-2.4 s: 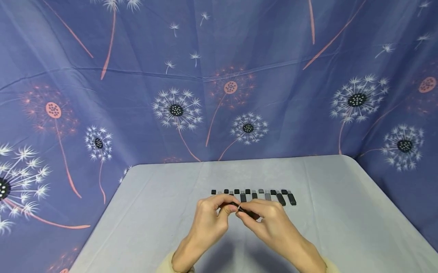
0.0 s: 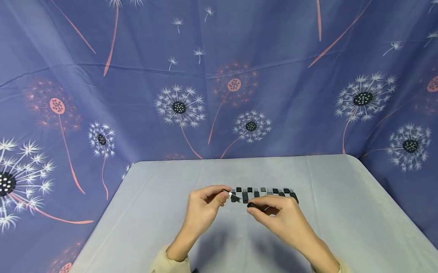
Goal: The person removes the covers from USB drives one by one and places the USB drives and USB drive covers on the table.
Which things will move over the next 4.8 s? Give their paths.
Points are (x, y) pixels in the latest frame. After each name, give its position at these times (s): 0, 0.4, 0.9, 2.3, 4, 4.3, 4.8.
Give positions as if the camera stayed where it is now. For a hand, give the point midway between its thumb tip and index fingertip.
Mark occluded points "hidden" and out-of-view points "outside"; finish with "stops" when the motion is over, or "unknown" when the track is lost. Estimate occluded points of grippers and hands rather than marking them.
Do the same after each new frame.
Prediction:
black USB drive: (255, 206) (254, 207) (254, 209) (252, 213) (268, 226) (264, 222) (258, 210)
black USB drive cover: (227, 193) (232, 197) (235, 199) (241, 209) (219, 206) (227, 212) (217, 196)
left hand: (235, 193) (239, 199) (243, 201) (251, 210) (226, 217) (235, 216) (222, 199)
right hand: (253, 210) (252, 211) (252, 212) (245, 215) (266, 239) (262, 230) (260, 213)

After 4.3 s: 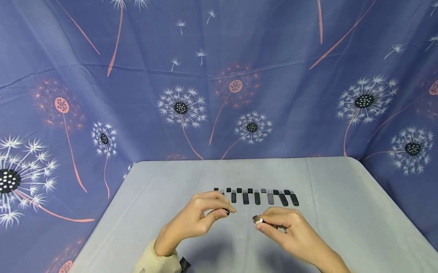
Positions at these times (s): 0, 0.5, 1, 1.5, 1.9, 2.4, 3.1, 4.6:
black USB drive: (264, 222) (258, 210) (247, 197) (231, 185) (222, 182) (218, 182) (213, 187) (208, 199)
black USB drive cover: (227, 212) (218, 196) (208, 185) (202, 179) (200, 174) (201, 177) (200, 180) (205, 190)
left hand: (235, 216) (222, 199) (213, 186) (206, 179) (204, 174) (205, 176) (206, 179) (210, 190)
right hand: (262, 230) (260, 214) (250, 200) (234, 185) (224, 179) (220, 180) (217, 184) (213, 198)

